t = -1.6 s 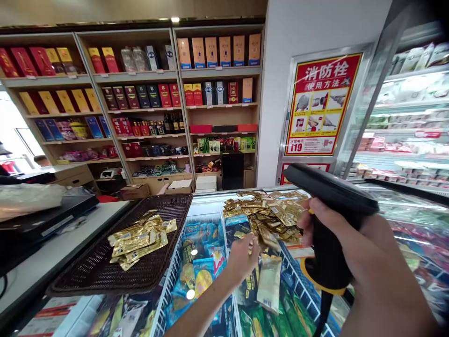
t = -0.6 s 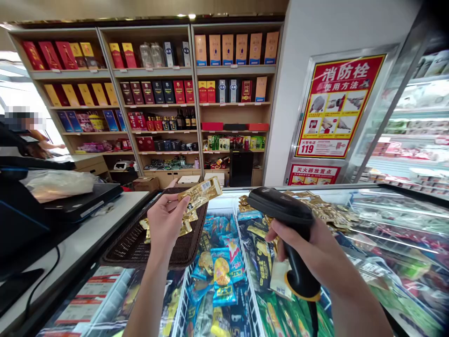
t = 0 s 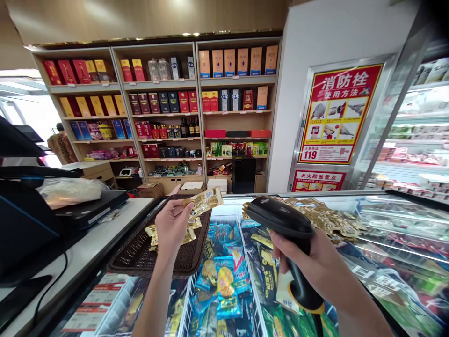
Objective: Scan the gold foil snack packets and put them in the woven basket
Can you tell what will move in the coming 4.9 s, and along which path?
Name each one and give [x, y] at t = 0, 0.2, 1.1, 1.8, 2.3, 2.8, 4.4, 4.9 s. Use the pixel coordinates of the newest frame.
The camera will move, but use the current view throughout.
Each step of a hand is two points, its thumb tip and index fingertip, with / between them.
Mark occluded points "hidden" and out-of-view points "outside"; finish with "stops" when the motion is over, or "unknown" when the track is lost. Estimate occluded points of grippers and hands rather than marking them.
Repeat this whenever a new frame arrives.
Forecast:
black handheld barcode scanner: [288, 242] [294, 237] [292, 228] [284, 224] [308, 220] [309, 229] [275, 233] [290, 227]
gold foil snack packet: [204, 202] [183, 214] hidden hidden hidden hidden hidden hidden
gold foil snack packet: hidden hidden hidden hidden [236, 217] [205, 193] [195, 196] [191, 224]
left hand: [195, 203]/[187, 204] [174, 213]/[168, 216] unknown
right hand: [270, 233]/[272, 247] [273, 231]/[275, 247] [274, 229]/[279, 245] [267, 227]/[269, 239] [289, 213]/[286, 227] [290, 216]/[289, 231] [258, 231]/[260, 240] [271, 220]/[272, 229]

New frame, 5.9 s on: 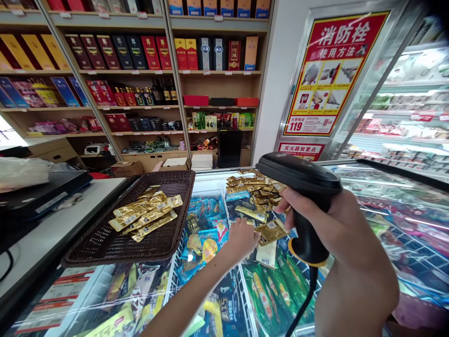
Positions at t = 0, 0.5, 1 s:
gold foil snack packet: [271, 231] [267, 229] [216, 177]
left hand: [261, 233]/[253, 234] [257, 232]/[254, 224] [206, 181]/[200, 182]

